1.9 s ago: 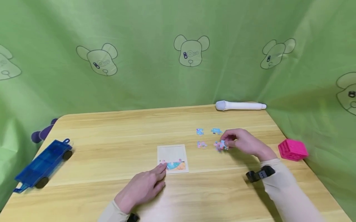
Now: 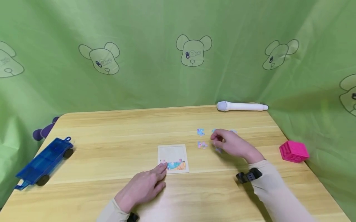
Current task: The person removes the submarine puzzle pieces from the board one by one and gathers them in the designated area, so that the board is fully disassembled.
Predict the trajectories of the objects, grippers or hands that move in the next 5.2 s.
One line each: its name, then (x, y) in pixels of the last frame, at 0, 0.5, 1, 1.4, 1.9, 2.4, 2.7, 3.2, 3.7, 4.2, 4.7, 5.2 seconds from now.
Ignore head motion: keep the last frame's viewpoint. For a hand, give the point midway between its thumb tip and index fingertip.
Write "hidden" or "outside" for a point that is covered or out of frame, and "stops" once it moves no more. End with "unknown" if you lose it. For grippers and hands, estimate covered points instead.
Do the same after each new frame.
orange puzzle piece with blue stripe: (164, 164) (164, 164) (164, 164) (164, 164) (165, 165) (164, 166) (164, 165) (164, 166) (168, 165) (186, 159) (202, 157) (203, 159)
left hand: (175, 175) (175, 175) (175, 174) (170, 174) (169, 173) (169, 174) (169, 174) (168, 172) (170, 173) (167, 173) stops
right hand: (220, 141) (187, 154) (178, 163) (178, 163) (174, 164) (174, 161) (174, 159) (175, 159) (178, 158) (194, 152) (210, 151) (212, 153)

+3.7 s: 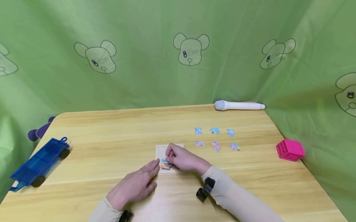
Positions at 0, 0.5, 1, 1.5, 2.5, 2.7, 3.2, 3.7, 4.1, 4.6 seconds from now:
orange puzzle piece with blue stripe: (166, 165) (184, 158) (200, 157) (200, 158) hidden hidden (200, 158) stops
right hand: (175, 157) (192, 152) (208, 150) (209, 152) (185, 160) (180, 161) (172, 165) stops

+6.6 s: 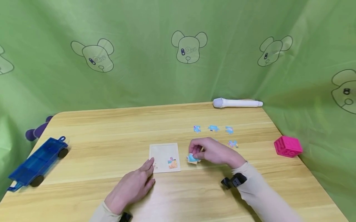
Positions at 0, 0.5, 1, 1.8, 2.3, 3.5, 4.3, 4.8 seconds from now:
turquoise puzzle piece: (193, 159) (216, 158) stops
right hand: (200, 155) (223, 154) (225, 152) (208, 151) (186, 157) (180, 162) stops

